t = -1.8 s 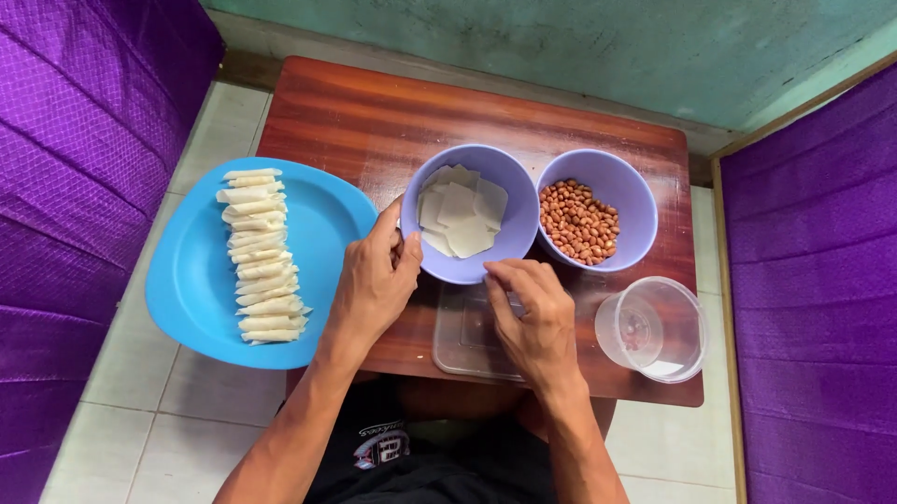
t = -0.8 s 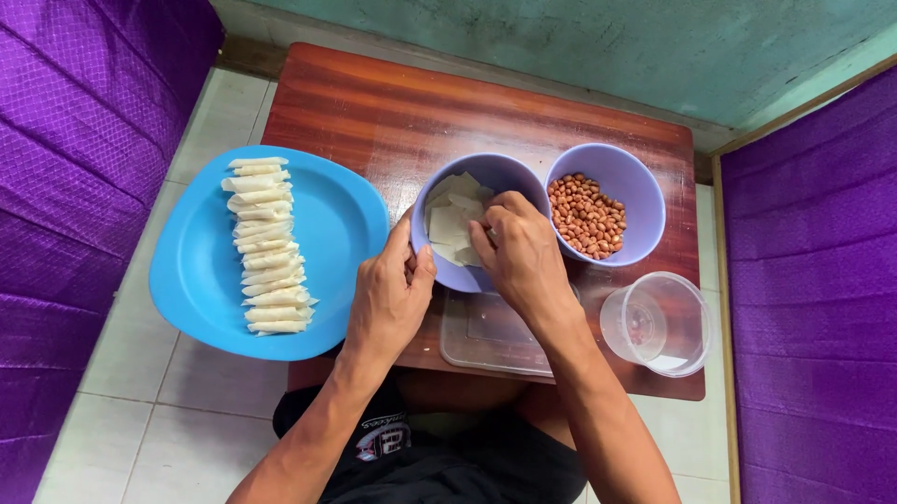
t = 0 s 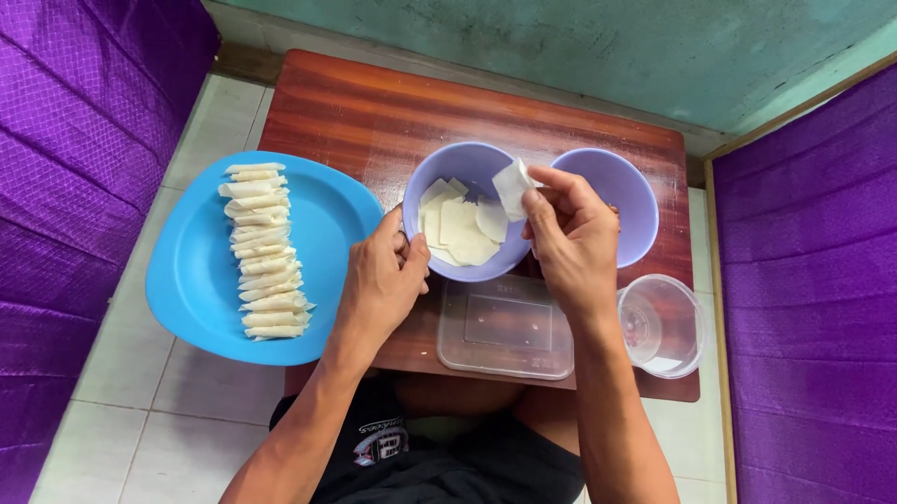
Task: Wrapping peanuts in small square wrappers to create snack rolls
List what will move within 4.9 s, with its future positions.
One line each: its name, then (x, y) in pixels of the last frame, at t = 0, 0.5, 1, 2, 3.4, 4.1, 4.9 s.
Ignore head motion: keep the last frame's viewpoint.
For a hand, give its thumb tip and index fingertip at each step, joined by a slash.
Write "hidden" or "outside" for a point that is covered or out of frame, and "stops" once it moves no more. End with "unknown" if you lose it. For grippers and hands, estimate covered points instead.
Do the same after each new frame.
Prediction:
purple bowl of wrappers: (469, 211) (464, 212) (458, 212) (458, 212) (458, 212) (461, 208) (449, 222)
small white square wrapper: (513, 189) (523, 229) (530, 240) (506, 251) (486, 381) (541, 258) (538, 245)
left hand: (420, 241)/(408, 202) (421, 236)/(389, 194) (463, 211)/(466, 212) (489, 257)/(478, 253) (481, 372)/(484, 324) (426, 267)/(421, 262) (475, 233)/(470, 232)
right hand: (532, 193)/(530, 168) (540, 215)/(529, 201) (545, 237)/(551, 207) (521, 251)/(527, 220) (492, 386)/(516, 356) (558, 265)/(557, 253) (557, 250)/(555, 239)

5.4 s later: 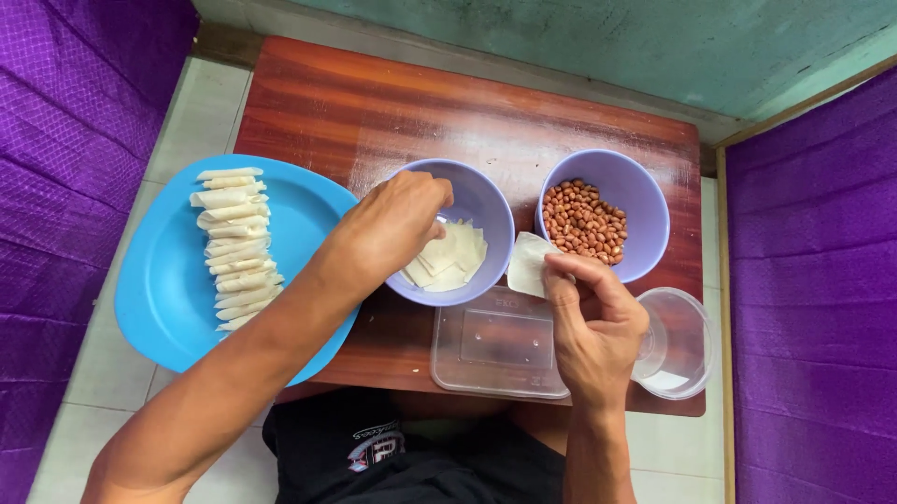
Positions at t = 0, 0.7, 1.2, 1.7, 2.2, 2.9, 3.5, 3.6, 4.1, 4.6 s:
small white square wrapper: (530, 265) hidden hidden hidden hidden (462, 233) (458, 254) (456, 255) hidden hidden
left hand: (438, 229)/(435, 218) (391, 214)/(407, 171) (409, 216)/(418, 173) (429, 255)/(431, 265) (431, 252)/(437, 243) (453, 238)/(448, 243) (440, 249)/(433, 265) (442, 251)/(437, 265) (437, 248)/(431, 254) (425, 250)/(431, 244)
right hand: (551, 271)/(550, 258) (475, 257)/(480, 239) (485, 238)/(491, 249) (487, 253)/(499, 244) (492, 232)/(510, 228) (480, 241)/(463, 207) (465, 272)/(451, 217) (471, 247)/(457, 222) (484, 223)/(488, 229) (485, 223)/(488, 231)

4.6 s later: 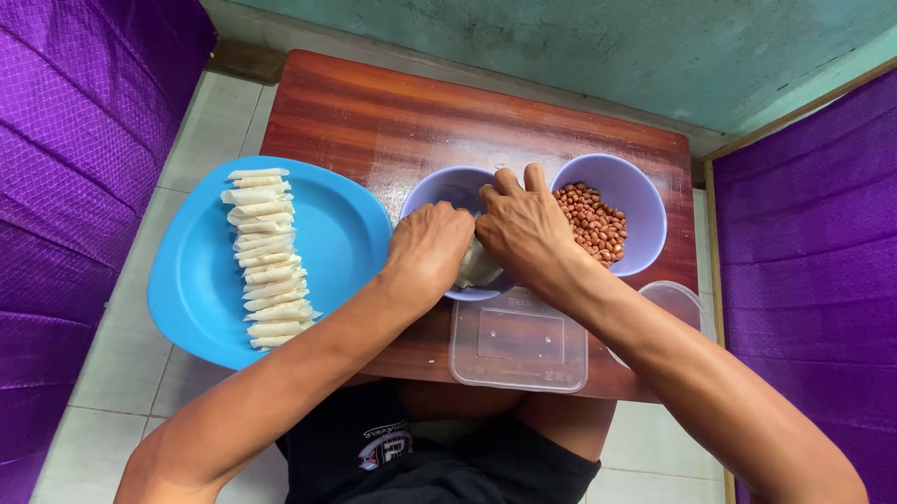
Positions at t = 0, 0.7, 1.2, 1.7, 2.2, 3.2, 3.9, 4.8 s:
small white square wrapper: hidden (489, 243) (478, 248) (481, 245) (480, 245) (525, 288) (509, 334) (528, 321)
left hand: (441, 246)/(447, 240) (498, 276)/(494, 244) (483, 275)/(490, 264) (477, 253)/(486, 252) (484, 265)/(484, 254) (500, 278)/(512, 266) (514, 349)/(514, 340) (564, 356)/(556, 340)
right hand: (498, 219)/(500, 228) (512, 248)/(506, 248) (508, 260)/(512, 216) (502, 250)/(502, 225) (504, 247)/(503, 224) (559, 295)/(557, 279) (539, 361)/(541, 351) (574, 343)/(579, 318)

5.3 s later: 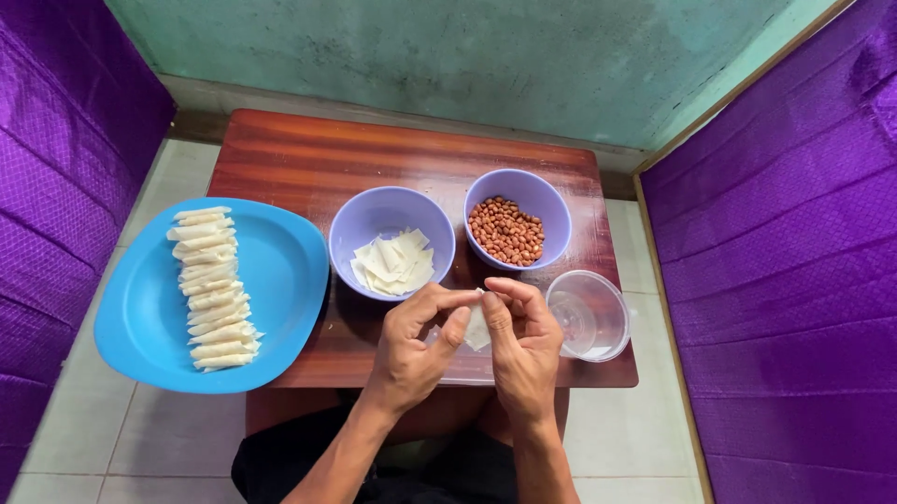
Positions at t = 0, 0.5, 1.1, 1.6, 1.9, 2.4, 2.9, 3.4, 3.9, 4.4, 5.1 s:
small white square wrapper: (476, 322) (477, 319) (457, 325) (457, 325) (457, 325) (457, 325) (457, 325) (457, 325) (457, 325) (467, 315) (466, 332)
left hand: (469, 318)/(482, 300) (468, 336)/(472, 324) (429, 306)/(432, 286) (443, 292)/(449, 276) (493, 240)/(497, 234) (490, 234)/(491, 232) (494, 228)/(493, 227) (495, 230)/(495, 226) (497, 231)/(496, 225) (482, 314)/(484, 301) (445, 346)/(447, 339)
right hand: (486, 303)/(486, 286) (479, 336)/(479, 324) (472, 327)/(479, 312) (517, 275)/(511, 268) (500, 247)/(500, 212) (521, 213)/(517, 208) (525, 234)/(518, 233) (533, 234)/(532, 236) (537, 218)/(536, 223) (497, 303)/(486, 298) (504, 321)/(476, 311)

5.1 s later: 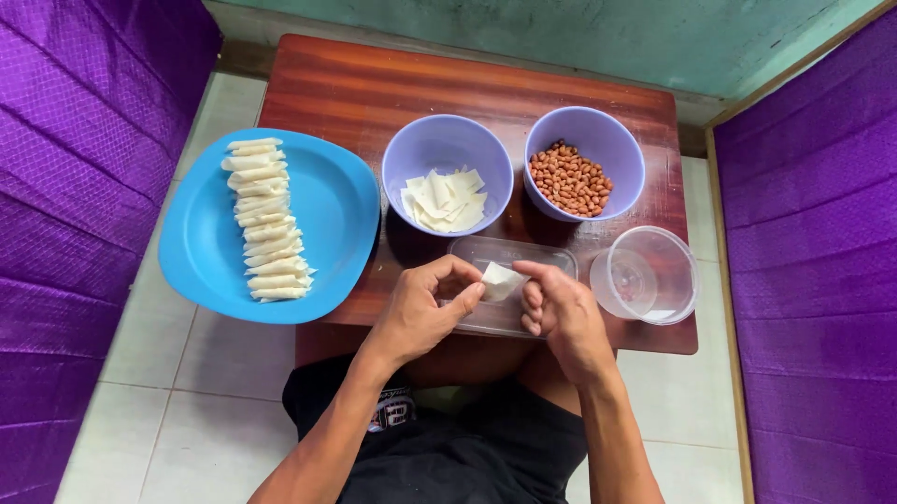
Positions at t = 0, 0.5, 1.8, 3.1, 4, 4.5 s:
left hand: (481, 293)/(483, 287) (493, 293)/(496, 283) (511, 263)/(515, 266) (505, 264)/(506, 246) (495, 301)/(500, 286) (500, 301)/(501, 289)
right hand: (545, 271)/(513, 261) (507, 284)/(504, 291) (522, 258)/(513, 264) (526, 273)/(520, 260) (547, 279)/(554, 247) (555, 263)/(547, 247)

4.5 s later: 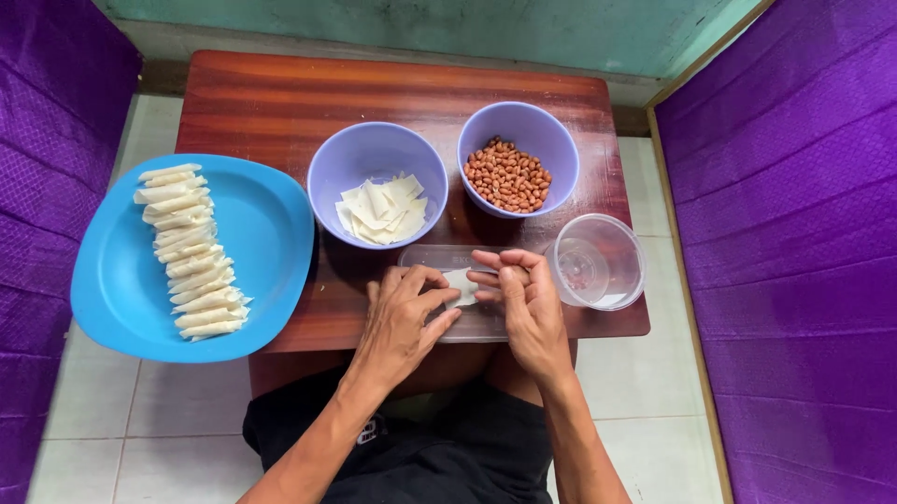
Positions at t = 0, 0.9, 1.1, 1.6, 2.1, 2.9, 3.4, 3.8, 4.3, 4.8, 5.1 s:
small white square wrapper: (461, 287) (460, 279) (463, 275) (464, 274) stops
left hand: (459, 313)/(459, 300) (458, 305)/(459, 305) (457, 303)/(457, 305) (456, 300)/(459, 297) (459, 295)/(458, 294) (461, 294)/(460, 295) (463, 293)/(460, 294) (462, 292)/(459, 294) (463, 294)/(460, 293) (462, 289)/(459, 290) (464, 286)/(461, 286)
right hand: (509, 270)/(500, 253) (468, 287)/(462, 284) (464, 296)/(462, 295) (466, 293)/(465, 294) (464, 295)/(464, 292) (469, 290)/(468, 291) (471, 297)/(470, 290) (469, 297)/(469, 290) (471, 288)/(474, 289) (469, 294)/(467, 290) (468, 293)/(466, 288)

